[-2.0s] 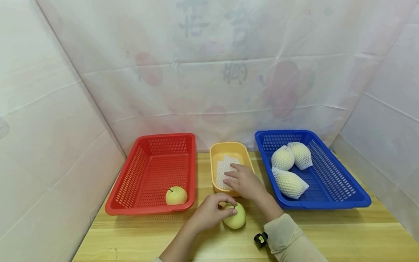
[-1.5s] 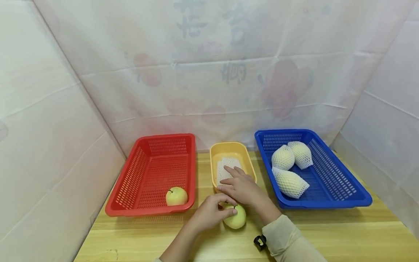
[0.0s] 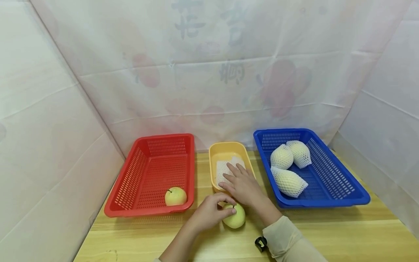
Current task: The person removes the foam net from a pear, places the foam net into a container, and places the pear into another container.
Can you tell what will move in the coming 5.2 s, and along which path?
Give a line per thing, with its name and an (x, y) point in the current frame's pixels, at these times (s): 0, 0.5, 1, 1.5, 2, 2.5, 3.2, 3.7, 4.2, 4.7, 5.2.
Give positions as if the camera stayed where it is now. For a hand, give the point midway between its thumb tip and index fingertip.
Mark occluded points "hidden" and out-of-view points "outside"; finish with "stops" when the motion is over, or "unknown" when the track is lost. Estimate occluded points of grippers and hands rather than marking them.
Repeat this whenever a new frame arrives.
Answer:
yellow pear: (234, 216) (233, 215) (234, 216) (234, 216) (235, 216) (237, 215) (217, 200) (200, 192) (194, 191) (161, 180) (154, 190)
white foam net: (237, 166) (239, 167) (238, 171) (238, 170) (245, 172) stops
left hand: (240, 211) (240, 211) (240, 210) (240, 210) (241, 210) (241, 208) (217, 190) (204, 188) (198, 187) (162, 176) (159, 186)
right hand: (225, 180) (229, 180) (226, 185) (224, 186) (234, 177) (235, 186) (212, 199) (195, 193) (189, 191) (188, 199) (188, 202)

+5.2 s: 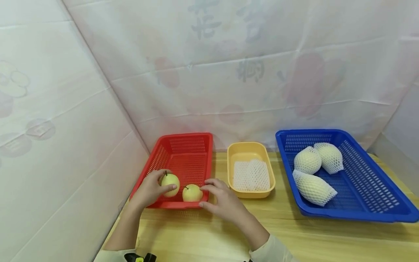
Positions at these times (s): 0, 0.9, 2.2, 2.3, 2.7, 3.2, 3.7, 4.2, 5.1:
yellow pear: (315, 188) (315, 188) (315, 188) (315, 188) (315, 188) (315, 188) (303, 186) (303, 184) (283, 182)
white foam net: (314, 188) (314, 188) (314, 188) (314, 188) (314, 188) (314, 188) (301, 184) (300, 183) (279, 180)
left hand: (176, 182) (179, 190) (177, 190) (178, 188) (184, 183) (214, 181) (273, 196) (302, 194) (283, 164)
right hand: (201, 199) (202, 204) (242, 185) (254, 182) (288, 178) (311, 177) (308, 186) (312, 187) (299, 182)

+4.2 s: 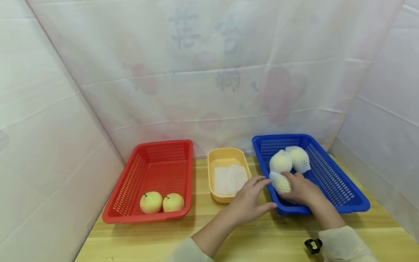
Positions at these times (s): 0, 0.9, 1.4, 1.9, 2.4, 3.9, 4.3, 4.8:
yellow pear: (283, 185) (270, 185) (260, 188) (251, 194) (242, 204) (228, 208) stops
white foam net: (281, 183) (267, 184) (256, 187) (248, 193) (240, 202) (228, 205) stops
left hand: (280, 194) (263, 167) (257, 170) (252, 176) (246, 179) (234, 196) (227, 200) (231, 208)
right hand: (287, 187) (277, 183) (268, 187) (259, 191) (247, 196) (229, 206) (229, 207) (230, 212)

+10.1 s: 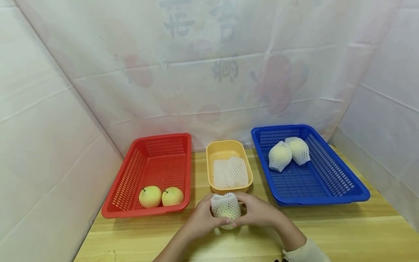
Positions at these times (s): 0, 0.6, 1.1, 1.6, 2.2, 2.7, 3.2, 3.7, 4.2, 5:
white foam net: (226, 210) (226, 208) (226, 208) (225, 208) (225, 203) (225, 199) (226, 194) (225, 191) (228, 182) (223, 159)
left hand: (233, 213) (232, 210) (231, 211) (231, 210) (229, 206) (226, 200) (226, 200) (225, 198) (232, 206) (234, 208)
right hand: (230, 213) (231, 212) (231, 210) (231, 204) (234, 201) (235, 198) (237, 197) (238, 194) (242, 184) (237, 155)

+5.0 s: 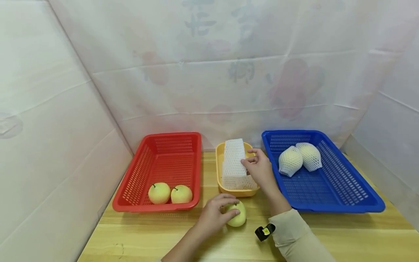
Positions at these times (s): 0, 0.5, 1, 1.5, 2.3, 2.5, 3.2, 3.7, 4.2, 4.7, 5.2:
yellow pear: (235, 214) (235, 214) (236, 214) (235, 214) (235, 214) (235, 213) (235, 213) (235, 214) (235, 214) (233, 208) (230, 200)
left hand: (244, 210) (244, 210) (244, 209) (244, 209) (244, 209) (244, 208) (242, 207) (242, 206) (241, 207) (242, 208) (236, 197)
right hand: (248, 157) (242, 157) (240, 156) (237, 159) (238, 161) (237, 166) (232, 193) (235, 207) (236, 207) (236, 204) (234, 196)

